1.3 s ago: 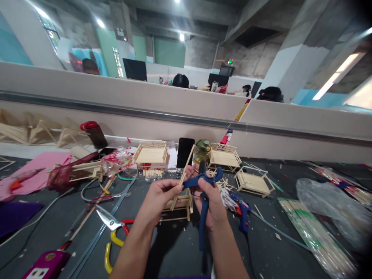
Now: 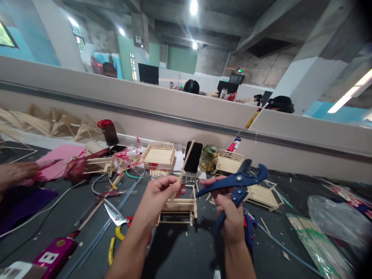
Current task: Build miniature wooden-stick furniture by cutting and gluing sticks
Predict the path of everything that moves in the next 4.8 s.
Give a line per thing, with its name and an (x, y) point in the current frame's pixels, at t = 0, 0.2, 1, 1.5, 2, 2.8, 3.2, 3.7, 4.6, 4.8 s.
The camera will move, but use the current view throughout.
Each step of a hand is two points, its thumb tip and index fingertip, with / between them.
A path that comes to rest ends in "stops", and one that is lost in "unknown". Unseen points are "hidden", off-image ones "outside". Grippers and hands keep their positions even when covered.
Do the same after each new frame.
blue ratchet cutter: (235, 188) (226, 187) (196, 193) (205, 189) (205, 193) (206, 194) (206, 194) (207, 194) (219, 213) (216, 217)
long wooden stick: (183, 170) (177, 172) (182, 174) (184, 169) (191, 172) (193, 176) (193, 175) (193, 176) (204, 201) (204, 204)
left hand: (184, 184)/(184, 184) (181, 180)/(178, 181) (189, 183)/(187, 180) (183, 184)/(182, 186) (183, 188)/(181, 193) (181, 190)/(181, 196) (182, 190)/(181, 196) (182, 191)/(181, 196) (196, 206)/(202, 212) (194, 210)/(200, 216)
right hand: (218, 193)/(217, 181) (213, 187)/(215, 183) (187, 203)/(192, 186) (203, 197)/(204, 184) (200, 200)/(200, 187) (201, 201)/(200, 188) (201, 202)/(200, 187) (202, 203)/(200, 187) (211, 219)/(212, 225) (209, 222)/(210, 228)

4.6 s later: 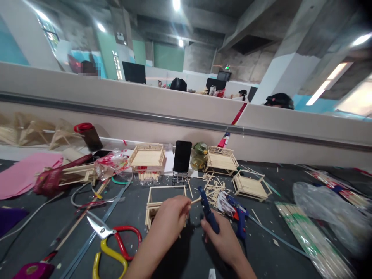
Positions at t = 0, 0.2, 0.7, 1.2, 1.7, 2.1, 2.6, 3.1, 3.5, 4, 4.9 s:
blue ratchet cutter: (209, 213) (207, 217) (215, 214) (199, 216) (201, 224) stops
long wooden stick: (194, 201) (194, 205) (193, 202) (181, 194) (182, 198) (197, 185) (200, 183) (171, 208) (167, 204) (168, 206) (168, 210)
short wooden stick offcut: hidden hidden hidden hidden (176, 202) (146, 184) (162, 196) stops
left hand: (186, 209)/(192, 214) (184, 213)/(191, 218) (187, 206)/(191, 212) (182, 198)/(183, 197) (177, 203)/(182, 201) (142, 189)/(143, 189) (147, 195)/(147, 198) (153, 227)/(152, 196) (149, 209)/(150, 195) (158, 210)/(152, 195) (157, 210)/(153, 194)
right hand: (202, 219)/(203, 225) (201, 222)/(203, 228) (206, 215)/(207, 223) (195, 222)/(207, 211) (189, 192)/(186, 193) (198, 185)/(203, 187) (203, 186)/(202, 186) (183, 207)/(179, 212) (181, 208)/(177, 214) (181, 209)/(178, 215) (180, 212)/(177, 216)

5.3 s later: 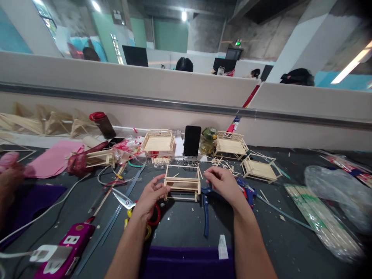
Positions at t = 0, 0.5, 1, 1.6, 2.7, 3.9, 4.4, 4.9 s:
blue ratchet cutter: (208, 197) (208, 197) (208, 197) (208, 197) (208, 197) (213, 199) (214, 205) (211, 193)
long wooden stick: (205, 177) (180, 193) (180, 190) (179, 191) (178, 193) (192, 196) (197, 196) (193, 181)
left hand: (172, 187)/(167, 175) (172, 187)/(167, 175) (167, 183)/(165, 175) (168, 185)/(165, 175) (163, 181)/(160, 174) (199, 196)/(200, 196) (201, 198)/(204, 198) (199, 183)/(204, 185)
right hand: (205, 174)/(204, 180) (184, 189)/(182, 188) (185, 188)/(182, 187) (187, 186)/(182, 187) (185, 188)/(180, 190) (216, 211)/(220, 201) (222, 226)/(216, 195) (217, 209)/(211, 183)

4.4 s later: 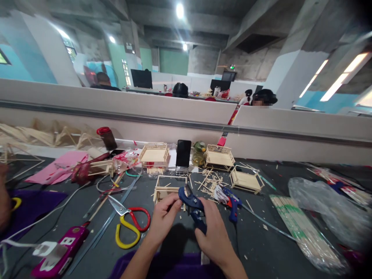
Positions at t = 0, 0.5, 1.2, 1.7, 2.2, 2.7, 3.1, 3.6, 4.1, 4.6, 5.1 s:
blue ratchet cutter: (195, 209) (193, 198) (192, 196) (192, 197) (195, 202) (208, 203) (202, 209) stops
long wooden stick: (179, 200) (177, 187) (177, 187) (176, 187) (185, 193) (189, 192) (184, 190) (175, 199) (168, 199) stops
left hand: (182, 201)/(186, 202) (181, 188)/(186, 190) (182, 189)/(187, 190) (183, 189)/(187, 191) (189, 193)/(193, 197) (192, 193)/(195, 195) (186, 191)/(189, 190) (176, 201)/(176, 199) (153, 189)/(153, 185) (159, 196)/(158, 184) (158, 195)/(158, 185)
right hand: (202, 230)/(198, 200) (198, 214)/(193, 190) (197, 214)/(193, 189) (196, 214)/(192, 189) (195, 214)/(193, 201) (203, 204)/(203, 206) (201, 216)/(211, 204) (180, 206)/(176, 201) (179, 197)/(177, 199) (180, 197)/(179, 199) (182, 199)/(181, 198)

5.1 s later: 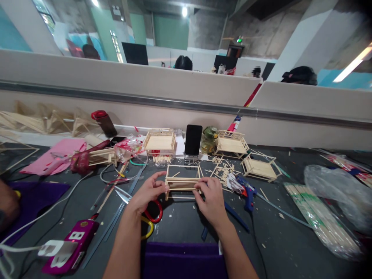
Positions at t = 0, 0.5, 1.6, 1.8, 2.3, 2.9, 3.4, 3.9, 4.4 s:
left hand: (171, 186)/(168, 175) (170, 184)/(168, 174) (172, 182)/(170, 175) (165, 179)/(163, 176) (167, 182)/(170, 181) (182, 190)/(185, 192) stops
right hand: (197, 190)/(195, 189) (197, 190)/(195, 191) (190, 192)/(185, 190) (195, 191)/(189, 189) (193, 190)/(189, 189) (192, 190)/(188, 190) (205, 195)/(204, 188) (202, 196)/(199, 193) (202, 196)/(199, 193)

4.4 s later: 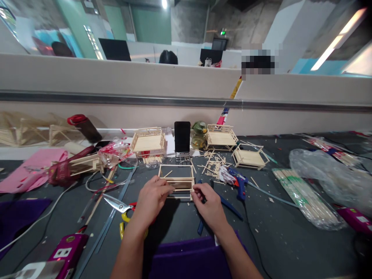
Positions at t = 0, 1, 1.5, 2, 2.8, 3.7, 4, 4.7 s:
blue ratchet cutter: (215, 197) (208, 196) (209, 198) (234, 186) (198, 188) (202, 190) (203, 190) (217, 182)
long wooden stick: (178, 184) (178, 186) (176, 188) (184, 170) (177, 182) (179, 183) (181, 183) (190, 177)
left hand: (171, 190)/(176, 192) (172, 191)/(176, 193) (173, 190)/(175, 193) (183, 178)/(187, 170) (185, 183)/(192, 183) (185, 185)/(192, 186) (186, 185)/(193, 187) (185, 181)/(189, 175)
right hand: (194, 193)/(191, 190) (199, 216)/(216, 194) (210, 211)/(218, 192) (240, 191)/(223, 184) (205, 199)/(201, 176) (205, 204)/(200, 178) (206, 205)/(200, 180) (213, 189)/(217, 177)

